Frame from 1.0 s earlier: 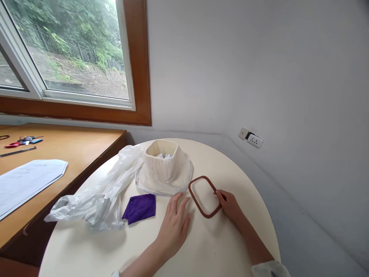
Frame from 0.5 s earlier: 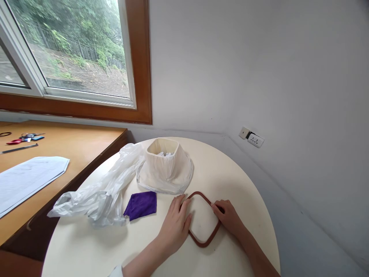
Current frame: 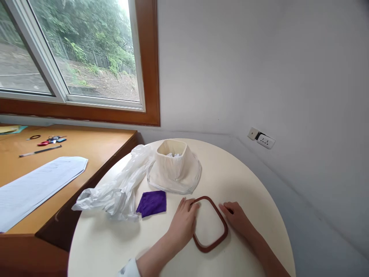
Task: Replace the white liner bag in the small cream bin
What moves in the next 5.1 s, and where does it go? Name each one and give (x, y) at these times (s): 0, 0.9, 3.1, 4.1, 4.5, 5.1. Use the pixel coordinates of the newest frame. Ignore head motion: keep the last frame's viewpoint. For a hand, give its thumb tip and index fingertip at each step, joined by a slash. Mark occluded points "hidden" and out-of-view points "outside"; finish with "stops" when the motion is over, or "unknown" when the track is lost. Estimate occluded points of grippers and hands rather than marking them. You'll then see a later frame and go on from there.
brown bin rim ring: (209, 224) (183, 235) (177, 248) stops
white liner bag with paper trash: (174, 171) (170, 173) (201, 161) (202, 152) (199, 150) (203, 155)
left hand: (190, 218)/(200, 207) (179, 214)/(188, 211) (164, 144)/(163, 144) (152, 138)/(145, 136) (160, 137)/(153, 133) (185, 148)/(181, 147)
right hand: (221, 205)/(232, 215) (177, 164)/(176, 159) (236, 151)/(234, 151) (250, 150)/(245, 152) (245, 132)/(238, 130) (218, 152)/(218, 150)

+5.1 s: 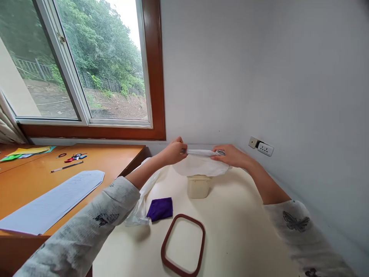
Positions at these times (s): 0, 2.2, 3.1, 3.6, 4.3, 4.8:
white liner bag with paper trash: (201, 162) hidden (212, 153) (197, 169) (200, 185) (202, 198)
small cream bin: (199, 185) (194, 182) (186, 165) stops
left hand: (187, 157)/(183, 156) (195, 179)/(186, 159) (211, 185)/(208, 163) (199, 176)/(198, 170) (201, 180)/(202, 180) (203, 177)/(210, 185)

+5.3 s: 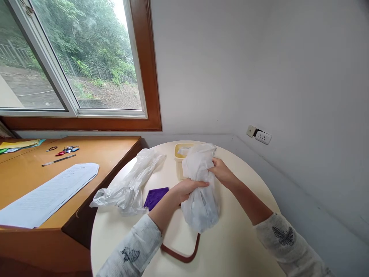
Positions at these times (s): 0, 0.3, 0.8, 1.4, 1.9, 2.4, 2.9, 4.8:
white liner bag with paper trash: (199, 189) (200, 192) (204, 215) (196, 209) (184, 206) (179, 202) (175, 211) (191, 213)
left hand: (209, 184)/(209, 181) (204, 181)/(210, 182) (216, 200)/(223, 210) (211, 187)/(206, 197) (199, 181)/(192, 191) (195, 183)/(189, 196) (191, 176)/(194, 188) (202, 193)/(208, 197)
right hand: (204, 169)/(200, 161) (218, 175)/(213, 185) (209, 178)/(205, 189) (236, 157)/(244, 164) (245, 161)/(247, 163) (217, 184)/(217, 151) (203, 192)/(198, 198) (195, 189)/(195, 196)

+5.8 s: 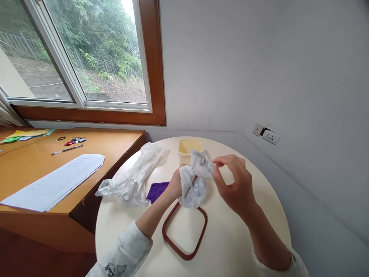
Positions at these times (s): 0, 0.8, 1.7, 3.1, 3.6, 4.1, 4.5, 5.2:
white liner bag with paper trash: (194, 183) (191, 184) (187, 182) (187, 175) (195, 180) (224, 155) (218, 149) (215, 158)
left hand: (199, 177)/(194, 175) (191, 182)/(197, 185) (196, 176)/(190, 186) (184, 159)/(191, 157) (198, 161)/(203, 166) (170, 173)/(171, 182) (172, 174)/(172, 179) (166, 177)/(169, 176)
right hand: (216, 169)/(210, 165) (197, 182)/(194, 170) (202, 171)/(196, 170) (191, 187)/(193, 162) (196, 185)/(193, 179) (224, 155)/(226, 155) (222, 151)/(223, 151) (221, 162)/(221, 157)

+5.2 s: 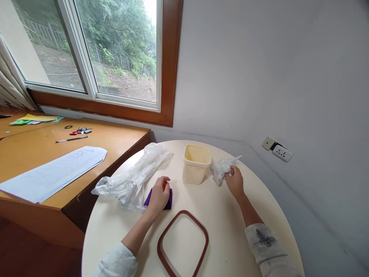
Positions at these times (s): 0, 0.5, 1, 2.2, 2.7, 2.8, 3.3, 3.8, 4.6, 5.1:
white liner bag with paper trash: (223, 169) (224, 164) (227, 163) stops
purple cloth: (159, 199) (160, 198) (165, 198) (191, 193) (186, 192) (184, 192) (186, 190) (186, 191) (185, 189) (183, 192)
left hand: (169, 183)/(171, 182) (165, 194)/(169, 185) (165, 193)/(168, 192) (186, 192)/(183, 183) (177, 180)/(186, 186) (176, 181)/(184, 184) (175, 181)/(186, 183) (185, 189)/(187, 190) (183, 187)/(189, 190) (179, 185)/(184, 190)
right hand: (227, 173)/(228, 169) (224, 176)/(224, 169) (225, 177)/(229, 167) (194, 190)/(189, 186) (182, 201)/(176, 191) (186, 196)/(180, 191) (193, 189)/(191, 190) (190, 191)/(191, 194) (185, 193)/(186, 194) (192, 190)/(191, 193)

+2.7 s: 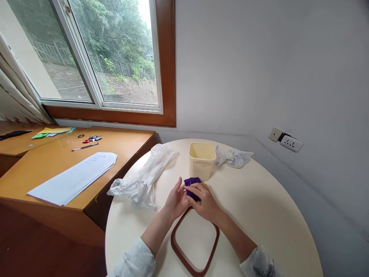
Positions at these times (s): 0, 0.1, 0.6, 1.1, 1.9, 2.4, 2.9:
left hand: (183, 177)/(193, 182) (183, 178)/(191, 181) (182, 178)/(193, 179) (192, 185)/(194, 186) (190, 184)/(196, 186) (186, 182)/(191, 187) (199, 194)/(203, 186)
right hand: (190, 196)/(184, 188) (194, 192)/(188, 187) (200, 185)/(198, 186) (197, 187)/(198, 189) (192, 189)/(193, 190) (200, 186)/(199, 188) (198, 184)/(197, 185)

